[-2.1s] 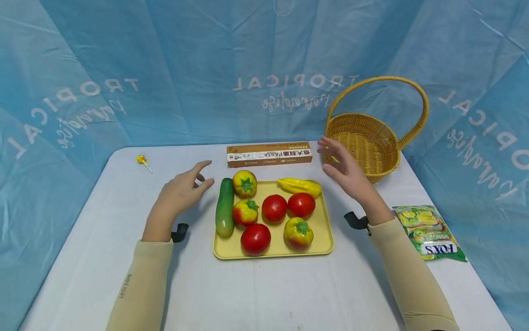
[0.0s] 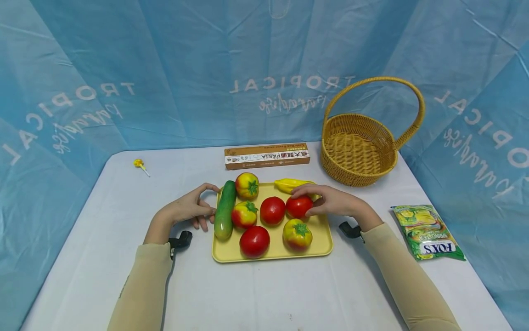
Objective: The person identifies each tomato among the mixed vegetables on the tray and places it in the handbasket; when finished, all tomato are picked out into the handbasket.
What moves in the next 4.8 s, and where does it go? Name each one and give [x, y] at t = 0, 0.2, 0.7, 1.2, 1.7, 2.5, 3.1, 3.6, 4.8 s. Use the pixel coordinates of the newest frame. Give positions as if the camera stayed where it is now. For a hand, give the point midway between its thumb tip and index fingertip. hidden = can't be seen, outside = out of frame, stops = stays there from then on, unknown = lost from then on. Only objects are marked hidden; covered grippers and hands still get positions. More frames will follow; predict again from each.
red tomato: [299, 205] [299, 205] [299, 205] [303, 200] [308, 175] [341, 141] [343, 148] [337, 155] [337, 155]
right hand: [291, 206] [292, 206] [292, 206] [296, 198] [305, 174] [336, 138] [336, 144] [336, 145] [322, 136]

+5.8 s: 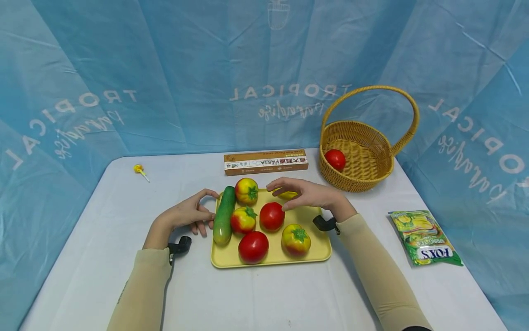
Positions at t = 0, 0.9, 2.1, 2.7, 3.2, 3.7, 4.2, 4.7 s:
red tomato: [272, 216] [272, 216] [271, 217] [274, 210] [299, 168] [339, 141] [345, 150] [346, 155]
right hand: [269, 197] [265, 211] [265, 214] [268, 208] [296, 167] [335, 140] [339, 145] [335, 150]

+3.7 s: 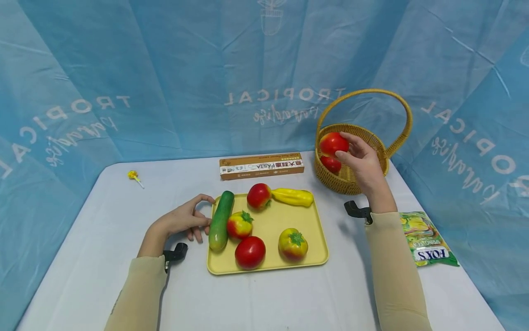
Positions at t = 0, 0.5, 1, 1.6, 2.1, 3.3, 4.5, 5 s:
red tomato: [334, 144] [340, 153] [341, 158] [360, 171] stops
red and yellow bell pepper: [260, 196] [260, 196] [260, 196] [260, 196] [260, 196] [259, 196] [310, 150] [335, 152]
right hand: [330, 143] [334, 148] [330, 152] [331, 149] [307, 145] [252, 194] [309, 148] [335, 146]

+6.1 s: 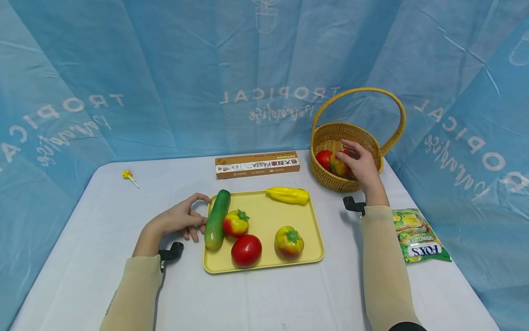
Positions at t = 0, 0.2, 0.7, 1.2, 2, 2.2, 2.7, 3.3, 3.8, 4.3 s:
red and yellow bell pepper: [236, 223] [236, 223] [236, 223] [236, 223] [236, 223] [236, 223] [236, 223] [235, 223] [236, 222] [242, 198]
right hand: [334, 147] [334, 147] [327, 141] [290, 150] [239, 202] [236, 209] [232, 216] [229, 222] [230, 220] [238, 195]

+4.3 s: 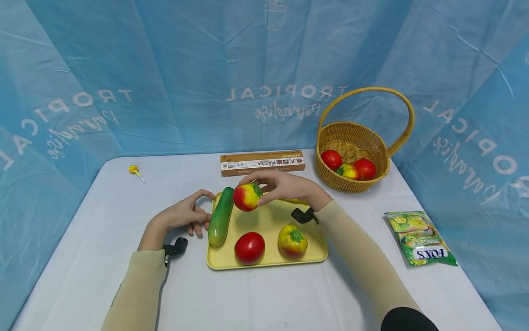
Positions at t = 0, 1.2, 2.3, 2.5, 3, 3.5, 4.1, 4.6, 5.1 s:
red and yellow bell pepper: [247, 196] [329, 142] [350, 148] [349, 147] [355, 148] stops
right hand: [243, 193] [324, 141] [343, 145] [345, 144] [340, 138] [321, 139] [288, 200] [286, 232] [285, 238]

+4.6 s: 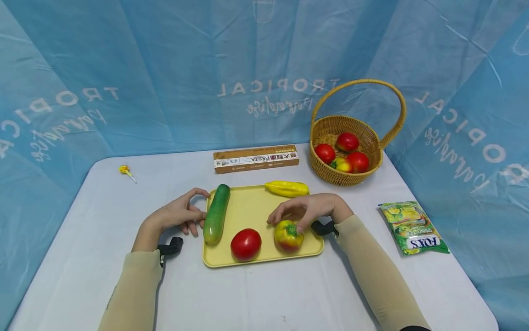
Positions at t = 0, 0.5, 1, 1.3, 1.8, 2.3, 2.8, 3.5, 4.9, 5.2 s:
red and yellow bell pepper: [288, 235] [289, 235] [287, 235] [286, 229] [285, 202] [315, 151] [341, 139] [348, 145] stops
right hand: [281, 228] [280, 234] [279, 233] [279, 226] [281, 199] [311, 146] [335, 133] [340, 138] [286, 142] [251, 194]

